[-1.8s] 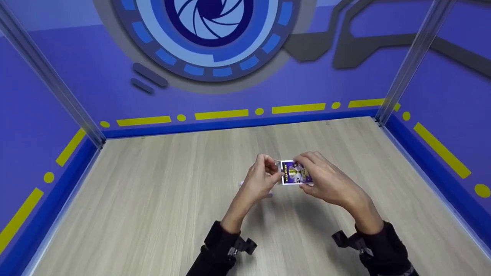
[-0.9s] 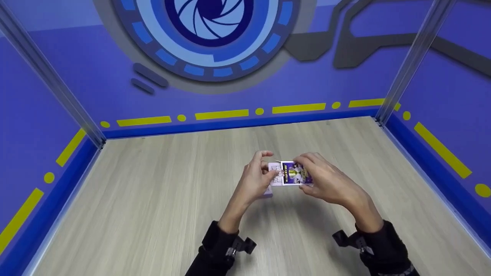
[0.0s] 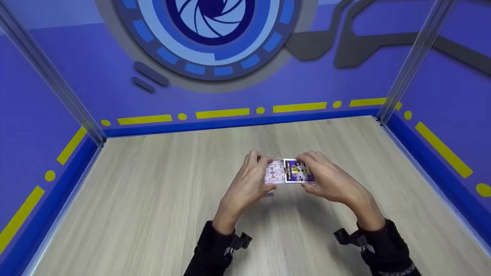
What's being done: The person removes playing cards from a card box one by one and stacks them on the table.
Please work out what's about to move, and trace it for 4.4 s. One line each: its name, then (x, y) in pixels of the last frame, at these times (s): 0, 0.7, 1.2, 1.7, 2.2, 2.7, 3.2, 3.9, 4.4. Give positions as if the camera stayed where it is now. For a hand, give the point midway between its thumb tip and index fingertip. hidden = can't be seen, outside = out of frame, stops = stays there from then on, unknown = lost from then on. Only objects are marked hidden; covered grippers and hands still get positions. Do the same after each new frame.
purple card box: (299, 170) (314, 157) (313, 156) (311, 158) (310, 160) (310, 160) (310, 160) (307, 164) (300, 168)
patterned playing card: (274, 172) (249, 158) (251, 165) (255, 175) (261, 183) (261, 185) stops
left hand: (277, 176) (250, 163) (252, 169) (257, 181) (261, 188) (260, 193) (259, 193) (272, 163) (281, 168)
right hand: (302, 174) (316, 162) (315, 161) (313, 163) (312, 164) (312, 165) (311, 165) (309, 169) (303, 172)

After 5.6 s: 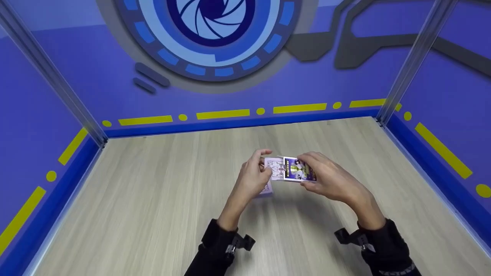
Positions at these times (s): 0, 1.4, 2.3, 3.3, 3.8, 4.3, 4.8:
purple card box: (299, 169) (308, 164) stops
patterned playing card: (274, 169) (244, 156) (252, 171) (260, 182) (262, 184) (255, 183) (255, 183)
left hand: (273, 164) (254, 166) (256, 177) (256, 188) (259, 191) (259, 184) (266, 160)
right hand: (301, 174) (310, 168) stops

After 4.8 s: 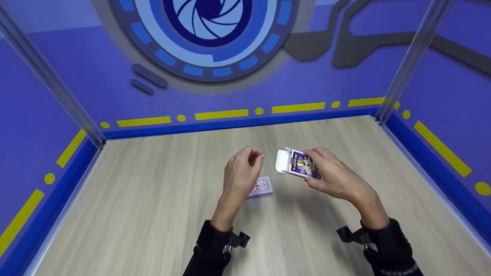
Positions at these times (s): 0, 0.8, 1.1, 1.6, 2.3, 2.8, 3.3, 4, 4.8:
purple card box: (305, 165) (301, 169) (299, 170) (296, 173) (301, 170) (302, 168) (302, 168) (304, 165) (304, 165)
patterned playing card: hidden hidden hidden hidden (277, 167) (273, 167) (267, 166) (253, 161) (255, 171)
left hand: (264, 160) (283, 170) (283, 169) (282, 173) (276, 162) (273, 168) (268, 169) (254, 168) (255, 176)
right hand: (306, 169) (303, 173) (301, 175) (299, 176) (301, 174) (303, 173) (304, 172) (306, 169) (306, 168)

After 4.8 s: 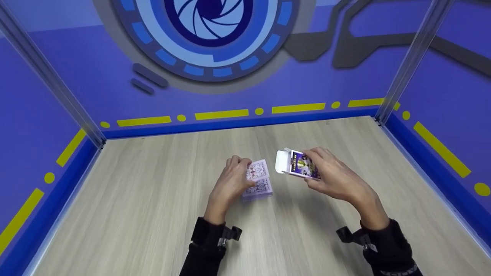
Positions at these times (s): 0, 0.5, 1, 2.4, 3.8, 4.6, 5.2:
purple card box: (305, 165) (304, 166) (303, 166) (303, 166) (296, 171) (299, 169) (300, 170)
patterned playing card: (255, 171) (259, 179) (261, 182) (263, 188) stops
left hand: (255, 176) (258, 183) (258, 188) (256, 164) (280, 171) (274, 169) (276, 172)
right hand: (306, 169) (306, 169) (306, 170) (305, 170) (299, 175) stops

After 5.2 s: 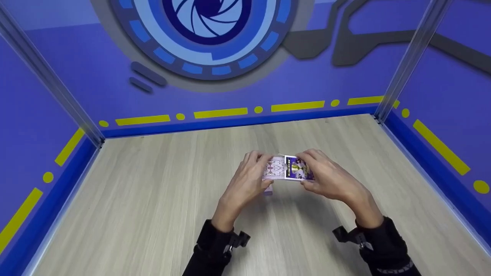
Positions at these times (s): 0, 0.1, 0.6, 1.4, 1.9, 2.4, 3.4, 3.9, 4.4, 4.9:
patterned playing card: (274, 167) (270, 166) (247, 158) (253, 168) (260, 176) (260, 179) (261, 185) (255, 185) stops
left hand: (275, 171) (271, 170) (251, 165) (252, 173) (259, 181) (261, 184) (258, 190) (258, 179) (273, 164) (281, 172)

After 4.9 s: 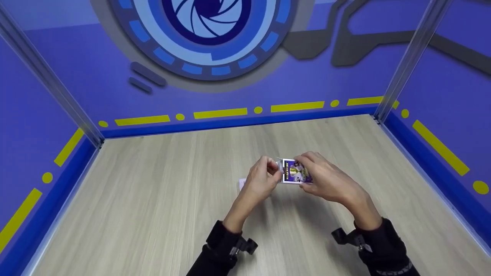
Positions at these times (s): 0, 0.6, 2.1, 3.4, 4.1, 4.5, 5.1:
purple card box: (297, 171) (293, 173) (299, 169) (305, 164) stops
patterned playing card: hidden hidden (273, 168) (250, 165) (260, 180) (261, 183) (260, 184)
left hand: (281, 172) (279, 174) (274, 172) (249, 169) (258, 184) (259, 186) (257, 192)
right hand: (299, 176) (297, 177) (301, 173) (307, 169) stops

